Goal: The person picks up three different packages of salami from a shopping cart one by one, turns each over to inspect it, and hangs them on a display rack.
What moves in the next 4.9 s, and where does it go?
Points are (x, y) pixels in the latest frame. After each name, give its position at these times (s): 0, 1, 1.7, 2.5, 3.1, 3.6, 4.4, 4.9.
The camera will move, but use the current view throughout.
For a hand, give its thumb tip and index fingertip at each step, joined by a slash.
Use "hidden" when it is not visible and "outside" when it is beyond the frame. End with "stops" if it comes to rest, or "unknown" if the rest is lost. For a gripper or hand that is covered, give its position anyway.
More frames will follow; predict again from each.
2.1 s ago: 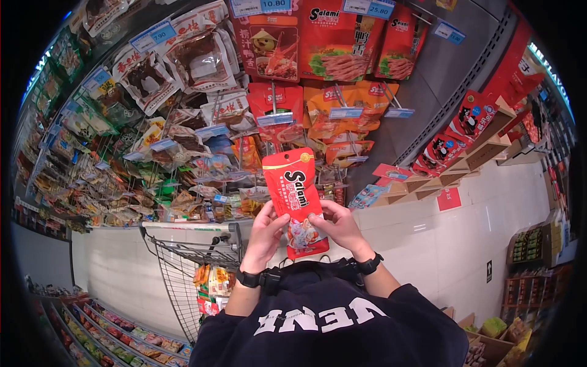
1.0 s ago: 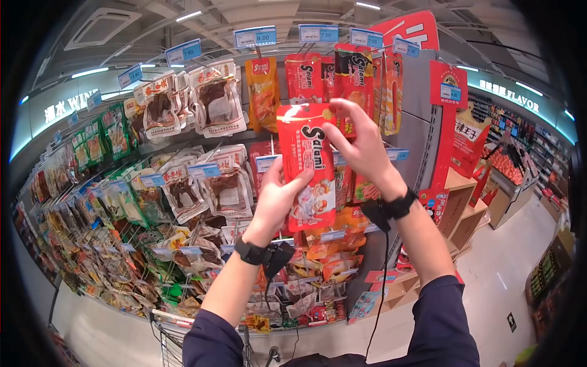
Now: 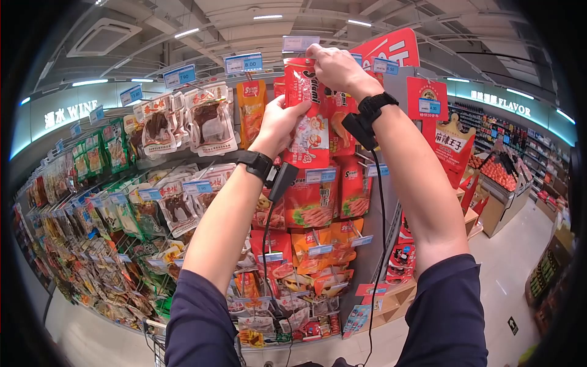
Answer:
left hand: (310, 101)/(306, 97) (298, 130)/(296, 124) (340, 277)/(340, 264) outside outside outside outside outside
right hand: (318, 61)/(313, 53) (305, 127)/(316, 108) (333, 272)/(329, 263) outside outside outside outside outside

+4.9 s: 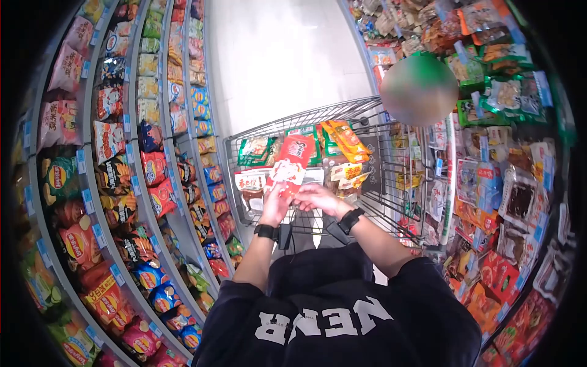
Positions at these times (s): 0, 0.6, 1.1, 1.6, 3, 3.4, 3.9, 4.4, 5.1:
red Salami snack pouch: (291, 165) (323, 221) (368, 264) (413, 317) (459, 329) (472, 329) (469, 331) (474, 324) (465, 331)
left hand: (282, 183)/(284, 177) (274, 243)/(280, 226) (339, 294)/(346, 278) (411, 336)/(416, 327) (443, 346)/(448, 340) (456, 354)/(460, 349) (452, 355)/(466, 349) (461, 352)/(468, 344) (458, 353)/(460, 350)
right hand: (298, 195)/(296, 197) (356, 242)/(357, 225) (387, 302)/(395, 287) (424, 340)/(429, 332) (458, 354)/(466, 346) (442, 359)/(450, 351) (445, 356)/(449, 351) (447, 356)/(459, 351) (445, 359)/(454, 351)

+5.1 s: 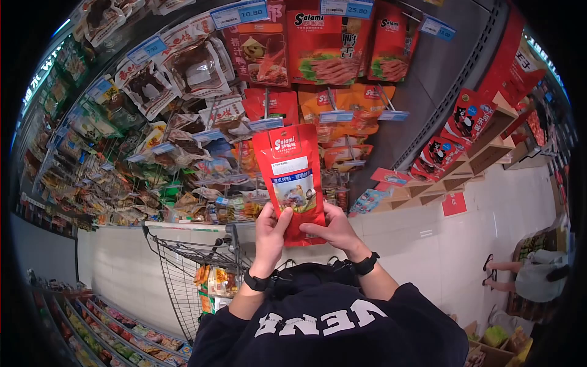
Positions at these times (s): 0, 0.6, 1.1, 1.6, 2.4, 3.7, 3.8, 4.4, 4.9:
red Salami snack pouch: (292, 185) (294, 168) (265, 180) (294, 184) (296, 222) (293, 197) (294, 197) (294, 188) (289, 115)
left hand: (288, 207)/(290, 202) (295, 215)/(287, 193) (278, 208)/(281, 200) (290, 213)/(288, 203) (291, 221)/(284, 206) (257, 196)/(276, 194) (256, 196)/(277, 194) (287, 212)/(279, 195) (282, 153)/(268, 131)
right hand: (303, 226)/(302, 208) (305, 217)/(303, 194) (304, 221)/(298, 205) (305, 214)/(304, 204) (303, 217)/(303, 199) (326, 193)/(307, 194) (325, 194)/(307, 193) (316, 199)/(306, 190) (368, 92)/(354, 79)

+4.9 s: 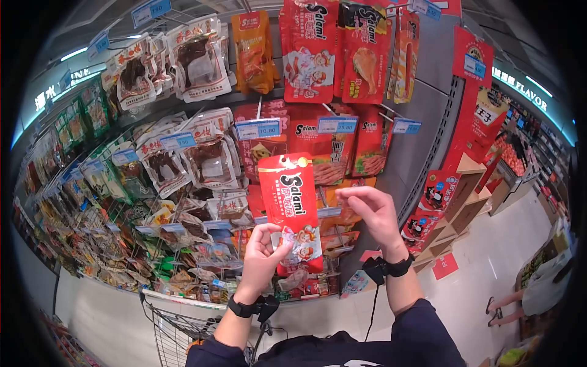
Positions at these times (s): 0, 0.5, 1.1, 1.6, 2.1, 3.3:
red Salami snack pouch: (292, 214) (311, 111) (319, 53) (321, 53) (315, 50) (309, 60)
left hand: (290, 246)/(279, 229) (311, 143)/(299, 118) (325, 67)/(311, 48) (327, 58)/(313, 42) (314, 57)/(302, 45) (313, 287)/(310, 280)
right hand: (352, 200)/(342, 191) (331, 36)/(328, 12) outside outside (338, 34)/(341, 14) (331, 270)/(324, 263)

